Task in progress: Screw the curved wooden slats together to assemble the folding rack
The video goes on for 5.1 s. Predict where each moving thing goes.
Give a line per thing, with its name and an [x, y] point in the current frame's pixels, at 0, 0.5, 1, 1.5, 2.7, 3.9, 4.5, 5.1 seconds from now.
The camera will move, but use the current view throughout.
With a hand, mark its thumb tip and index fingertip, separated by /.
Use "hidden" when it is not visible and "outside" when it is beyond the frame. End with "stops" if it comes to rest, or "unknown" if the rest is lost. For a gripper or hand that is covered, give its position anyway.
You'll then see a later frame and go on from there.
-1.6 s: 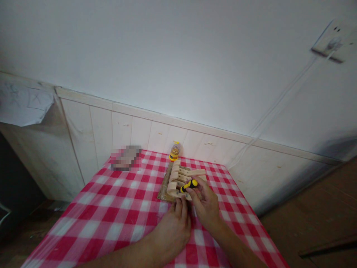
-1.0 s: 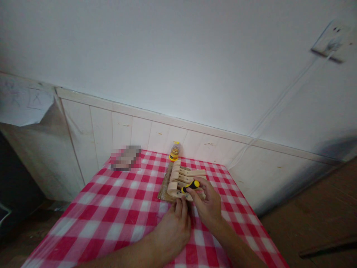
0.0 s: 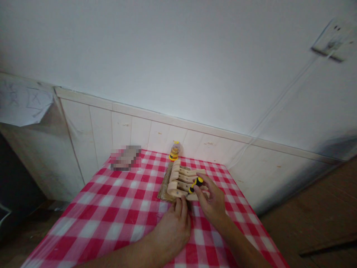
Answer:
yellow and black screwdriver: [196, 185] [197, 184] [197, 185] [195, 185] [197, 184] [197, 184] [189, 185] [188, 185]
right hand: [195, 184]/[195, 173] [195, 183]/[196, 176] [194, 184]/[196, 177] [195, 186]/[195, 174] [194, 184]/[198, 176] [196, 184]/[198, 176] [191, 187]/[190, 177] [188, 186]/[189, 177]

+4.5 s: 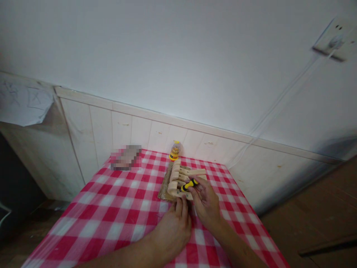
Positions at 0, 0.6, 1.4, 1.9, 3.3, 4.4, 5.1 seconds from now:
yellow and black screwdriver: [189, 185] [188, 185] [189, 186] [189, 184] [195, 191] [197, 185] [198, 185]
right hand: [191, 187]/[191, 176] [188, 186]/[189, 177] [190, 190]/[191, 179] [189, 187]/[192, 178] [197, 194]/[195, 185] [196, 185]/[199, 177] [196, 185]/[199, 178]

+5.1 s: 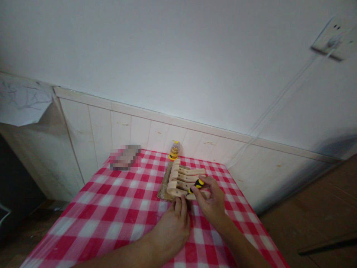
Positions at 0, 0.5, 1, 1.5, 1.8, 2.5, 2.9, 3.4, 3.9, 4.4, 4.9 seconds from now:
yellow and black screwdriver: [197, 185] [195, 185] [196, 184] [188, 185] [188, 184] [188, 184] [188, 184] [190, 184] [190, 185] [190, 185] [198, 184]
right hand: [195, 185]/[198, 177] [195, 185]/[197, 176] [196, 184]/[198, 176] [189, 187]/[191, 177] [189, 186]/[190, 176] [192, 187]/[190, 177] [190, 186]/[191, 177] [190, 184]/[194, 177] [189, 185]/[194, 178] [188, 185]/[195, 180] [197, 182]/[203, 176]

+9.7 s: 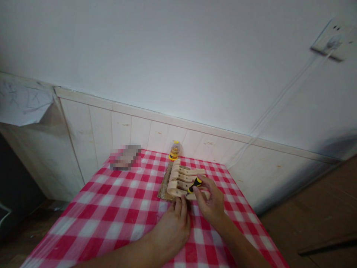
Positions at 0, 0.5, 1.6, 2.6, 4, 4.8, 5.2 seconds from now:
right hand: [197, 185]/[196, 175] [196, 184]/[197, 176] [196, 183]/[199, 175] [187, 185]/[191, 177] [189, 186]/[190, 177] [191, 184]/[191, 177] [198, 183]/[197, 176]

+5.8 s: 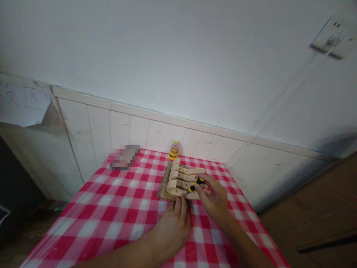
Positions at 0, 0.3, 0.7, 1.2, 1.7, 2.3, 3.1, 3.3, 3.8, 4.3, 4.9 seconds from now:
yellow and black screwdriver: [197, 184] [198, 184] [197, 185] [197, 185] [196, 185] [197, 184] [221, 179] [217, 189] [212, 196] [222, 203] [222, 203]
curved wooden slat rack: [182, 180] [182, 180] [182, 180] [182, 180] [182, 180] [182, 180] [182, 180] [182, 180] [181, 181] [182, 181] [175, 175]
left hand: [186, 220]/[185, 209] [187, 220]/[185, 209] [187, 221]/[185, 210] [187, 220]/[185, 210] [186, 220]/[185, 209] [187, 220]/[185, 210] [180, 213]/[182, 211] [181, 204]/[180, 207] [169, 191]/[163, 181] [175, 186]/[170, 185] [167, 178]/[163, 178]
right hand: [198, 183]/[196, 175] [197, 182]/[197, 175] [199, 183]/[194, 174] [196, 181]/[195, 176] [195, 182]/[193, 178] [196, 181]/[194, 175] [220, 177]/[225, 180] [215, 188]/[220, 193] [208, 196]/[206, 197] [193, 194]/[189, 188] [188, 179]/[187, 174]

